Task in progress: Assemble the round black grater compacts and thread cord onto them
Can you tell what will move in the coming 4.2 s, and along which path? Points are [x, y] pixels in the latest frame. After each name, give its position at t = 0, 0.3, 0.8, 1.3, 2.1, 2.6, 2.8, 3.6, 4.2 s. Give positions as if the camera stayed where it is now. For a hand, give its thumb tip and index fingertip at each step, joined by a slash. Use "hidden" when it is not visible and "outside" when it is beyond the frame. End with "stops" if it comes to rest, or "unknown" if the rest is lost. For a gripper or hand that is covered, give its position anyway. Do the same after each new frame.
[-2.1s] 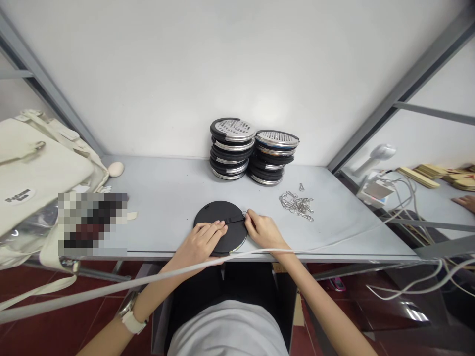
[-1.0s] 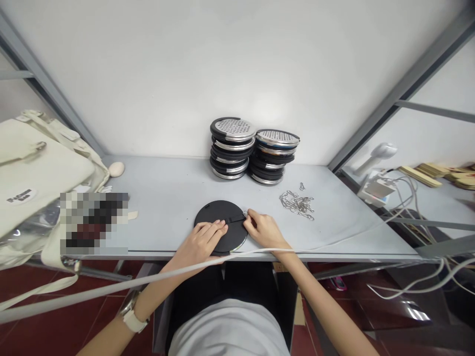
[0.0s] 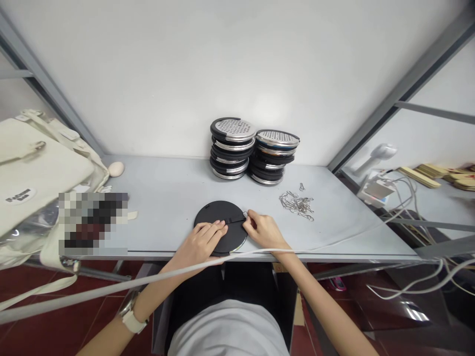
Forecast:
right hand: [247, 219]/[250, 226] [248, 219]/[249, 226] [247, 219]/[249, 226] [248, 220]/[249, 226] [247, 217]/[247, 224] [246, 215]/[247, 222] [246, 215]/[246, 220] [253, 210]/[252, 215] [252, 211]/[251, 213]

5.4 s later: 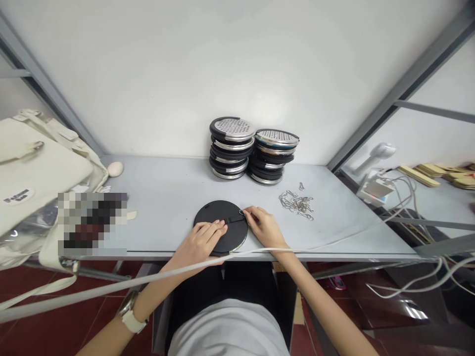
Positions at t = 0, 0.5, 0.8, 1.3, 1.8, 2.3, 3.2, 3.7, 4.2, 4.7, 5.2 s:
right hand: [246, 213]/[243, 215] [248, 212]/[247, 216] [247, 212]/[245, 217] [246, 214]/[246, 216] [247, 216]/[251, 222] [247, 218]/[251, 224] stops

